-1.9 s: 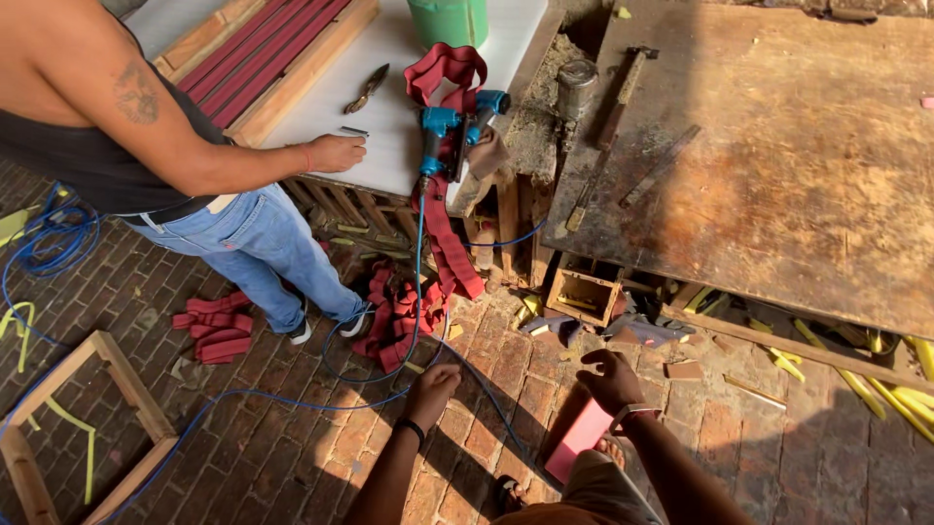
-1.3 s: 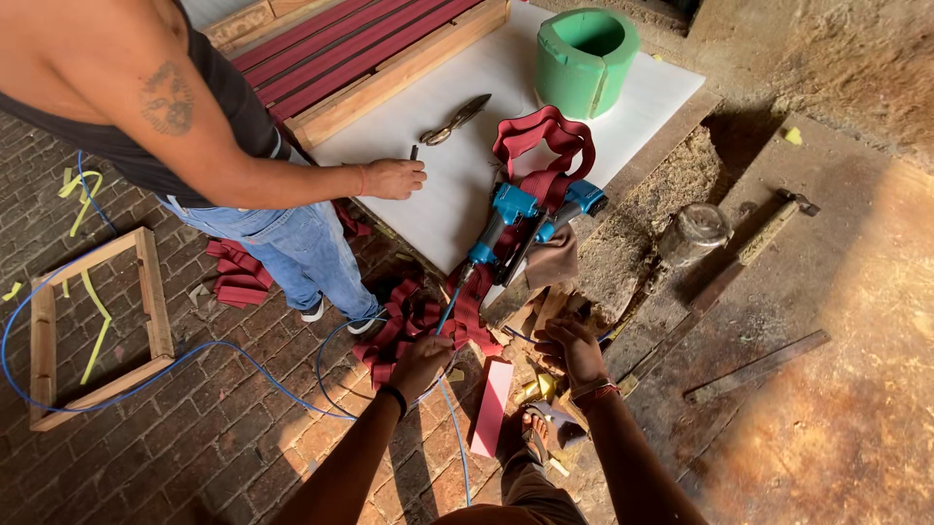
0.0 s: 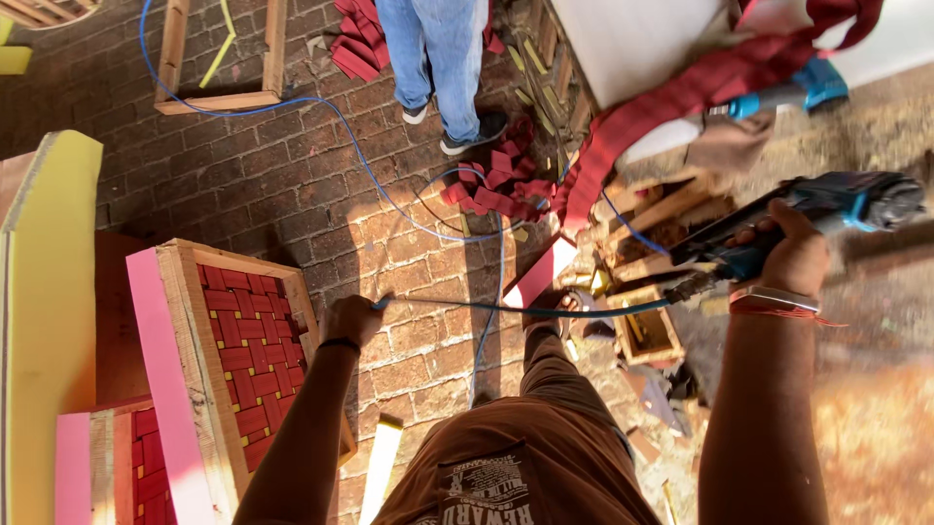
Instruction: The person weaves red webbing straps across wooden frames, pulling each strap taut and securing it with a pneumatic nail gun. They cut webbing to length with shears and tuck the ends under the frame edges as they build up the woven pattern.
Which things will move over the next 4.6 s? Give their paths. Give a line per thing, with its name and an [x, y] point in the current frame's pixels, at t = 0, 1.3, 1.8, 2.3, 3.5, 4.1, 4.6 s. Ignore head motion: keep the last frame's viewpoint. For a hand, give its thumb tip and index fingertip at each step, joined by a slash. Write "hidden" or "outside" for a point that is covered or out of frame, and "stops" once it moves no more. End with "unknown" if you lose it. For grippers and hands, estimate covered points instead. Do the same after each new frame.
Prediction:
blue pneumatic nail gun: [817, 222] [483, 324] [512, 412] outside outside outside outside
blue air hose: [496, 306] outside outside outside outside outside outside
left hand: [394, 298]/[371, 329] outside outside outside outside outside outside
right hand: [779, 201]/[781, 213] [462, 324]/[471, 331] [486, 420]/[483, 414] outside outside outside outside

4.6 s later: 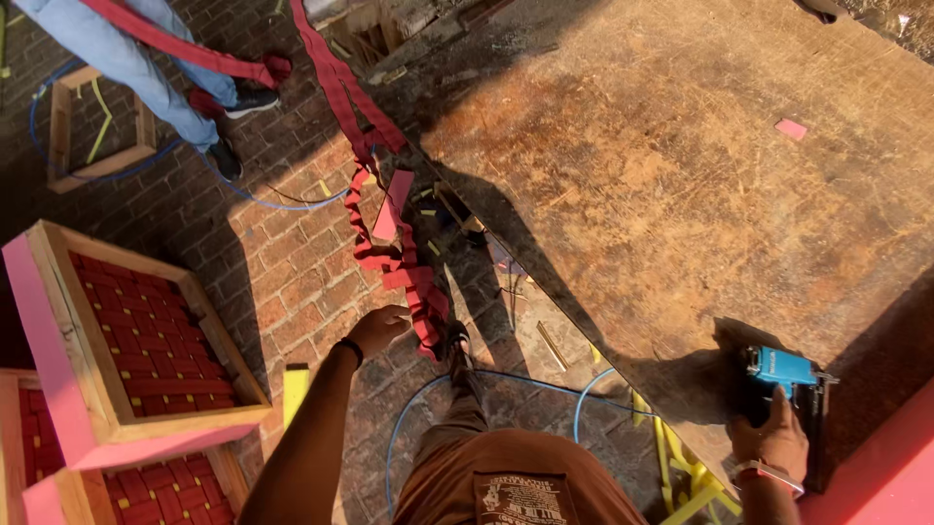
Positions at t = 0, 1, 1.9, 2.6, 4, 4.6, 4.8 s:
wooden frame with parallel red straps: hidden outside [279, 82] [492, 175] [678, 177] stops
red webbing strap: hidden hidden hidden hidden [444, 289] [436, 245] [413, 213]
left hand: [407, 326]/[408, 312] [60, 154]/[106, 171] [128, 203]/[168, 196] [419, 295]/[427, 297] [531, 335]/[541, 318] [408, 197]/[417, 198] [375, 147]/[385, 151]
right hand: [732, 416]/[780, 389] [309, 71]/[337, 51] [393, 111]/[410, 97] [718, 166]/[705, 161] [506, 233]/[513, 223] [520, 182]/[518, 174] [492, 127]/[493, 118]

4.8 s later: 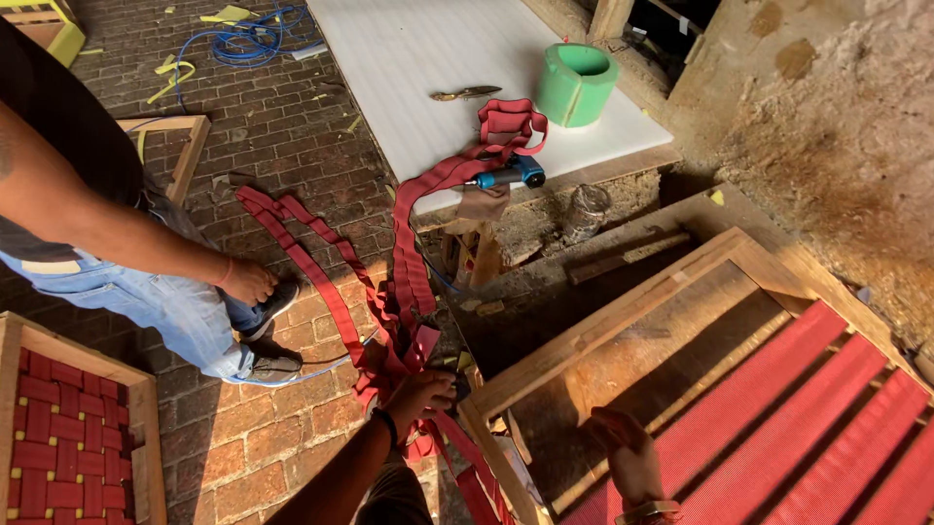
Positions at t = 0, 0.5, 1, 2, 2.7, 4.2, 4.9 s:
metal shears: [464, 93] [464, 93] [476, 116] [484, 336] outside outside outside
red webbing strap: [467, 474] [467, 474] [467, 474] [467, 474] [467, 474] [467, 474] outside
left hand: [444, 380]/[450, 377] [399, 186]/[403, 186] [461, 144]/[466, 127] [488, 387]/[489, 393] outside outside outside
right hand: [594, 425]/[593, 407] [445, 193]/[471, 169] [418, 196]/[441, 176] [457, 440]/[459, 421] outside outside outside

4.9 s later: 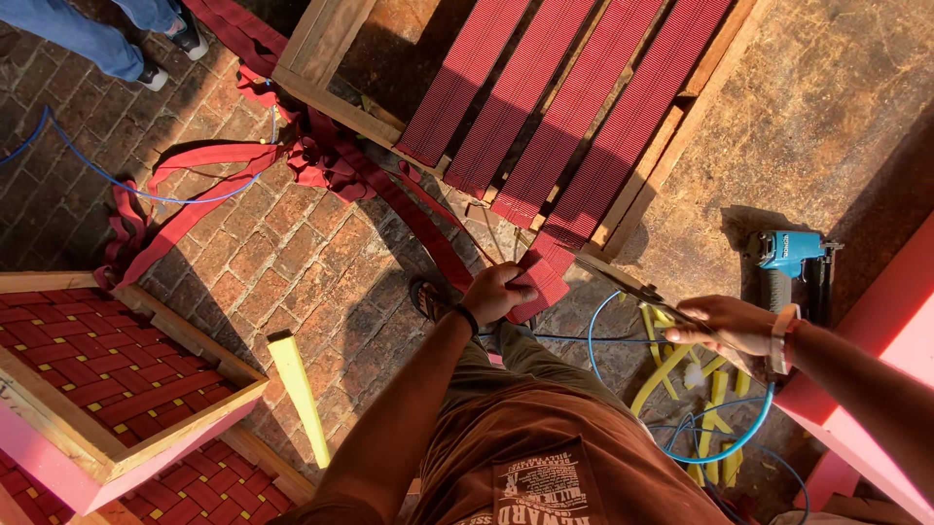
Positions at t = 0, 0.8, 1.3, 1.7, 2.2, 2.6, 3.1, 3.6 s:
blue pneumatic nail gun: [790, 273] [790, 273] [790, 273] [790, 273] [798, 262] [721, 176] [606, 50] [636, 121]
blue air hose: [730, 449] [730, 449] [730, 449] [730, 449] [730, 449] [654, 361] [633, 275] [640, 302]
metal shears: [647, 296] [604, 263] [643, 234] [790, 127] [758, 100] stops
red webbing strap: [537, 280] [536, 273] [477, 288] [548, 237] [470, 45] [376, 52] [352, 46] [389, 47]
left hand: [536, 293]/[530, 283] [527, 282]/[520, 278] [474, 295]/[471, 295] [511, 240]/[513, 238] outside [410, 6]/[401, 20] outside outside
right hand: [669, 334]/[670, 308] [605, 305]/[624, 307] [622, 284]/[633, 288] [714, 168]/[723, 174] [724, 287]/[798, 295] [682, 231]/[739, 221] [586, 141]/[625, 97] [614, 192]/[652, 155]

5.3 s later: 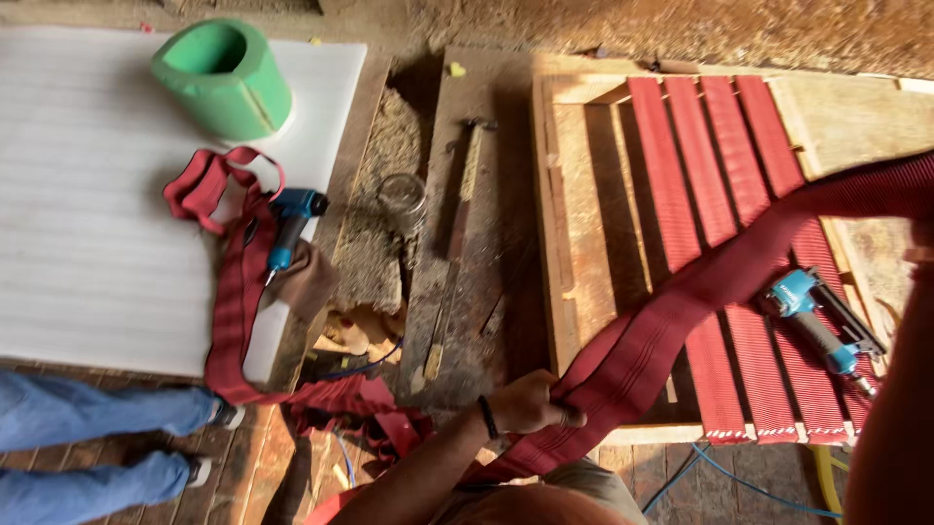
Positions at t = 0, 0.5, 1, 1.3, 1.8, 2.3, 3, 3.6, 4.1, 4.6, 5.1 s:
blue pneumatic nail gun: [817, 318] [817, 318] [817, 318] [817, 318] [817, 318] [817, 318] [800, 316] [741, 190] [665, 57] [648, 61] [638, 61]
blue air hose: [737, 481] [737, 481] [737, 481] [737, 481] [737, 481] [737, 481] hidden hidden [705, 181] [699, 185] [688, 183]
red webbing strap: [657, 328] [589, 181] [496, 184] [480, 192] [470, 173] stops
red webbing strap: hidden hidden [626, 170] [672, 276] [598, 279] [595, 293] [591, 264] [579, 220] [590, 211] [599, 205] [596, 201]
left hand: [581, 422]/[577, 414] [592, 143]/[595, 150] [456, 203]/[451, 207] [466, 227]/[444, 222] [625, 201]/[623, 181] [624, 225]/[626, 204] [598, 176]/[589, 167] [584, 103]/[574, 104] [592, 95]/[582, 94] [598, 94]/[575, 79] [589, 123]/[579, 109]

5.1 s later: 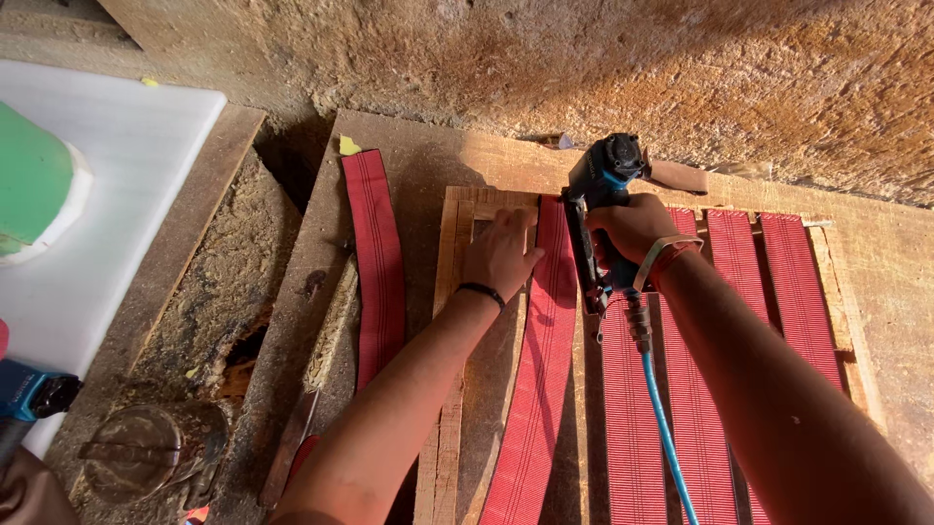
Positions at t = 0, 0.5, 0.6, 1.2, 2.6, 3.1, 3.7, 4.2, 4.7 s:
blue pneumatic nail gun: [607, 209] [581, 201] [586, 201] [612, 209] [653, 257] [653, 259] [660, 277] [660, 277] [661, 266]
blue air hose: [665, 435] [662, 440] [661, 440] [688, 451] hidden hidden [694, 436] [694, 436] hidden
red webbing strap: [378, 270] [378, 270] [378, 270] [378, 270] [401, 255] [432, 226] [485, 330] [486, 339] [495, 275]
left hand: [541, 247]/[528, 224] [541, 291]/[522, 293] [541, 291]/[524, 292] [538, 289]/[525, 291] [383, 211]/[368, 182] [431, 242]/[435, 204] [487, 339]/[491, 312] [495, 282]/[494, 272] [490, 186]/[489, 189]
right hand: [592, 219]/[595, 232] [569, 214]/[575, 227] [579, 209]/[582, 221] [596, 216]/[601, 228] [617, 289]/[658, 246] [613, 284]/[656, 240] [532, 281]/[527, 268] [519, 287]/[517, 272] [630, 315]/[675, 278]

